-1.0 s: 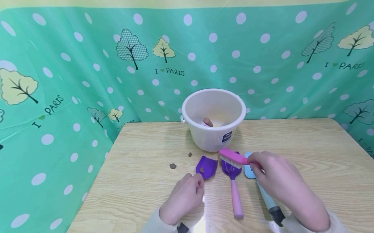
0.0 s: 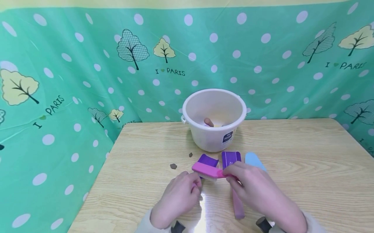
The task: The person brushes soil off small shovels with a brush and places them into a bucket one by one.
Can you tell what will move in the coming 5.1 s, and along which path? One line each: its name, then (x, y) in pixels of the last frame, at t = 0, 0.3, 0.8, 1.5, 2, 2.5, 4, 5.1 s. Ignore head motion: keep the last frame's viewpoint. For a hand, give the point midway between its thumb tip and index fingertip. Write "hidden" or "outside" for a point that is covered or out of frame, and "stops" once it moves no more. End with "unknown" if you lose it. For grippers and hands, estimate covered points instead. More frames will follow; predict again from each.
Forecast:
pink brush: (213, 172) (213, 172) (214, 170) (214, 169) (216, 165) (217, 163) (216, 165) (213, 167)

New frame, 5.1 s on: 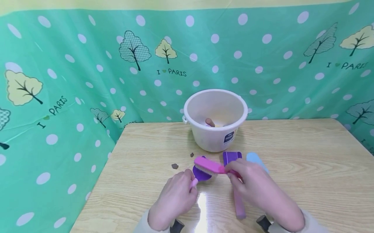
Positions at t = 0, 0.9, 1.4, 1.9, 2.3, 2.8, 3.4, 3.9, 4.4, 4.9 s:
pink brush: (214, 167) (224, 164) (235, 158) (238, 157) (237, 157) (235, 157) (231, 158) (221, 162) (212, 165) (214, 165)
left hand: (191, 189) (193, 189) (195, 190) (198, 186) (196, 183) (198, 186) (197, 187) (196, 181) stops
right hand: (226, 175) (233, 173) (244, 166) (249, 163) (249, 164) (247, 165) (243, 168) (232, 172) (223, 175) (226, 176)

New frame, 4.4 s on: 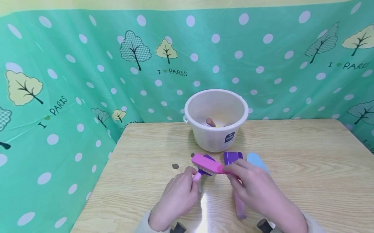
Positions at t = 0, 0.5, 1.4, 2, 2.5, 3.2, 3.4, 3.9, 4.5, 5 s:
pink brush: (213, 166) (215, 165) (227, 161) (216, 162) (213, 165) (220, 159) (222, 159) (228, 158) (234, 156) (239, 154)
right hand: (224, 176) (227, 176) (235, 170) (227, 174) (224, 176) (229, 172) (231, 171) (235, 169) (243, 167) (248, 164)

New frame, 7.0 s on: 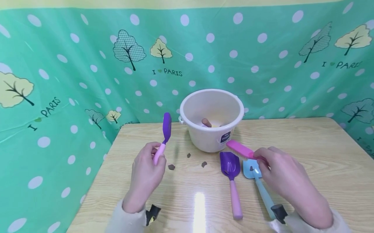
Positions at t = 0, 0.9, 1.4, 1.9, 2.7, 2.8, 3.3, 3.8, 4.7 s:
pink brush: (246, 151) (245, 152) (244, 152) (244, 153) (247, 151) (247, 151) (250, 150) (253, 149) (259, 145)
purple shovel with pink handle: (165, 141) (185, 116) (198, 107) (208, 113) (205, 125) (205, 125) (203, 124) stops
left hand: (158, 152) (177, 123) (192, 112) (205, 116) (208, 122) (208, 121) (205, 116) (201, 117) (202, 135)
right hand: (255, 161) (254, 162) (253, 162) (253, 162) (256, 161) (256, 161) (259, 160) (264, 158) (271, 155)

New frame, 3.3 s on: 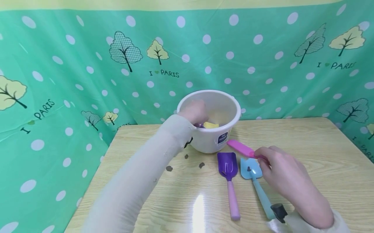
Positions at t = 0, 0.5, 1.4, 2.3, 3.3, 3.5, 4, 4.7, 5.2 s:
pink brush: (247, 151) (250, 149) (256, 145) (259, 142) (258, 141) (258, 141) (256, 142) stops
left hand: (202, 117) (198, 118) (199, 136) (220, 181) (239, 200) (238, 201) (237, 202) (229, 199) (227, 198)
right hand: (256, 160) (260, 158) (267, 155) (270, 153) (269, 153) (269, 153) (267, 154) stops

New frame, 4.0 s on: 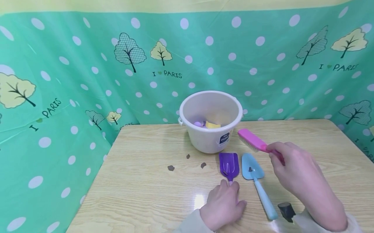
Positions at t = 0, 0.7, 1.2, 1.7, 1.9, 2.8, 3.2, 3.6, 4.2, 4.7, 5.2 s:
pink brush: (258, 142) (257, 143) (256, 144) (252, 147) (248, 150) (224, 168) (218, 172) (217, 172) (220, 170) (227, 164) (231, 158)
purple shovel with pink handle: (230, 178) (228, 177) (229, 176) (222, 177) (220, 177) (211, 176) (207, 178) stops
left hand: (238, 202) (230, 199) (229, 198) (221, 197) (217, 197) (206, 193) (203, 192) (202, 192) (201, 192) (201, 194) (201, 196)
right hand: (269, 154) (268, 154) (267, 155) (263, 158) (259, 162) (236, 177) (230, 180) (228, 180) (231, 177) (237, 173) (241, 169)

